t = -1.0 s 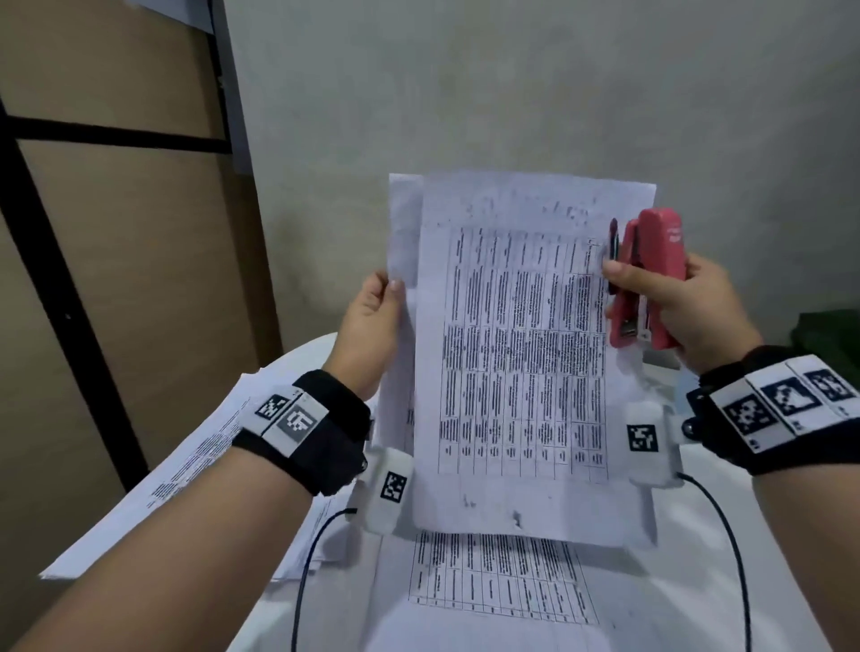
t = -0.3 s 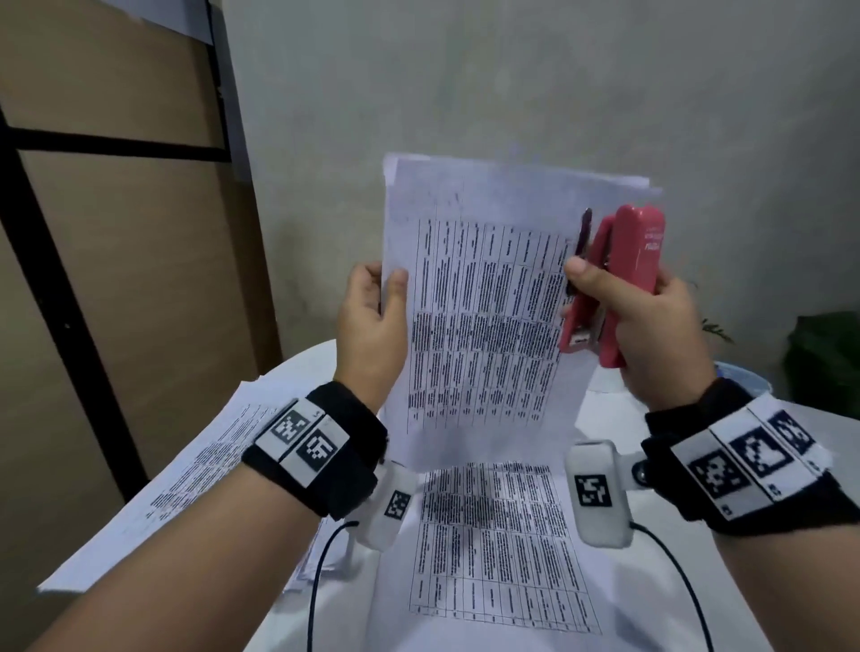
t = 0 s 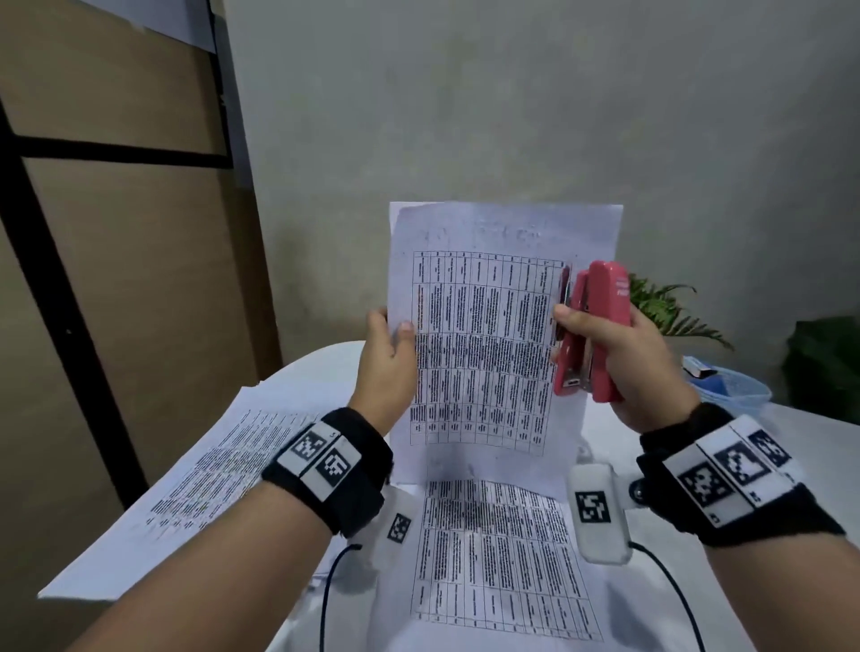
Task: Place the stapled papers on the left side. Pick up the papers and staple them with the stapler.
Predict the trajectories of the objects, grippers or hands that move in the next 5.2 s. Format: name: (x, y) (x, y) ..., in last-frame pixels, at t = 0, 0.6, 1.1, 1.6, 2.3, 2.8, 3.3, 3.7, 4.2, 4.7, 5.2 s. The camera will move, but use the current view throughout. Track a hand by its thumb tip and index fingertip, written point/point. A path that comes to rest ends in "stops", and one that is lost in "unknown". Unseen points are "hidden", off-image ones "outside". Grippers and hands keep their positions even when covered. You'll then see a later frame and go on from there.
red stapler: (594, 329) (560, 94) (455, 153) (497, 135) (582, 418) (572, 462) (560, 456) (559, 455) (593, 351) (595, 331) (709, 169)
set of printed papers: (489, 347) (474, 329) (434, 315) (445, 332) (282, 437) (209, 467) stops
set of printed papers: (494, 554) (494, 554) (494, 554) (494, 554) (494, 554) (494, 554) (494, 554) (498, 522) (485, 407) (494, 367) (507, 360)
left hand: (406, 317)/(408, 313) (414, 316)/(427, 306) (417, 320)/(430, 312) (407, 318)/(419, 304) (229, 381)/(232, 385) (388, 428)/(370, 450) (433, 447)/(412, 451) (440, 414)/(424, 414) (414, 303)/(408, 272) (419, 292)/(406, 277) (422, 294)/(428, 288)
right hand: (552, 312)/(561, 299) (518, 66)/(548, 57) (424, 113)/(432, 158) (477, 83)/(467, 114) (538, 396)/(562, 424) (566, 494)/(573, 485) (548, 478)/(561, 458) (543, 471)/(557, 465) (556, 347)/(555, 341) (548, 332)/(556, 316) (690, 127)/(694, 139)

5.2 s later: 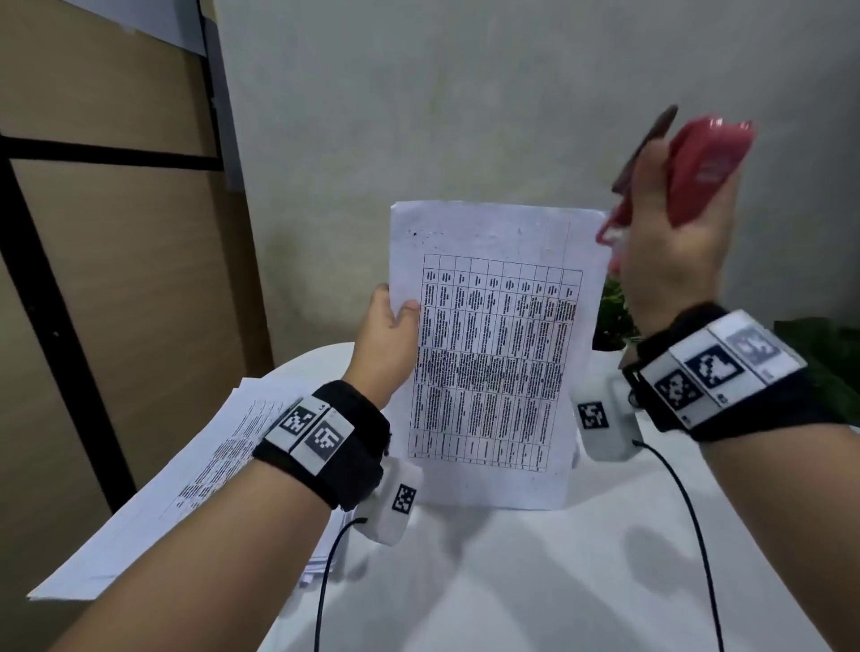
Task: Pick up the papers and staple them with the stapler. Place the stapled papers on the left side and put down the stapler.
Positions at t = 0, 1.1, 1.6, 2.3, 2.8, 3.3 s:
red stapler: (679, 175) (453, 178) (566, 148) (539, 404) (509, 447) (515, 465)
set of printed papers: (492, 356) (475, 361) (463, 339) (280, 447) (274, 473) (274, 469)
left hand: (412, 294)/(417, 288) (419, 316)/(430, 312) (383, 279)/(389, 269) (235, 390)/(235, 392) (250, 420)/(229, 402) (289, 512)/(293, 475)
right hand: (660, 136)/(667, 146) (420, 141)/(426, 177) (549, 97)/(540, 122) (507, 371)/(522, 411) (495, 439)/(512, 438) (525, 470)/(564, 475)

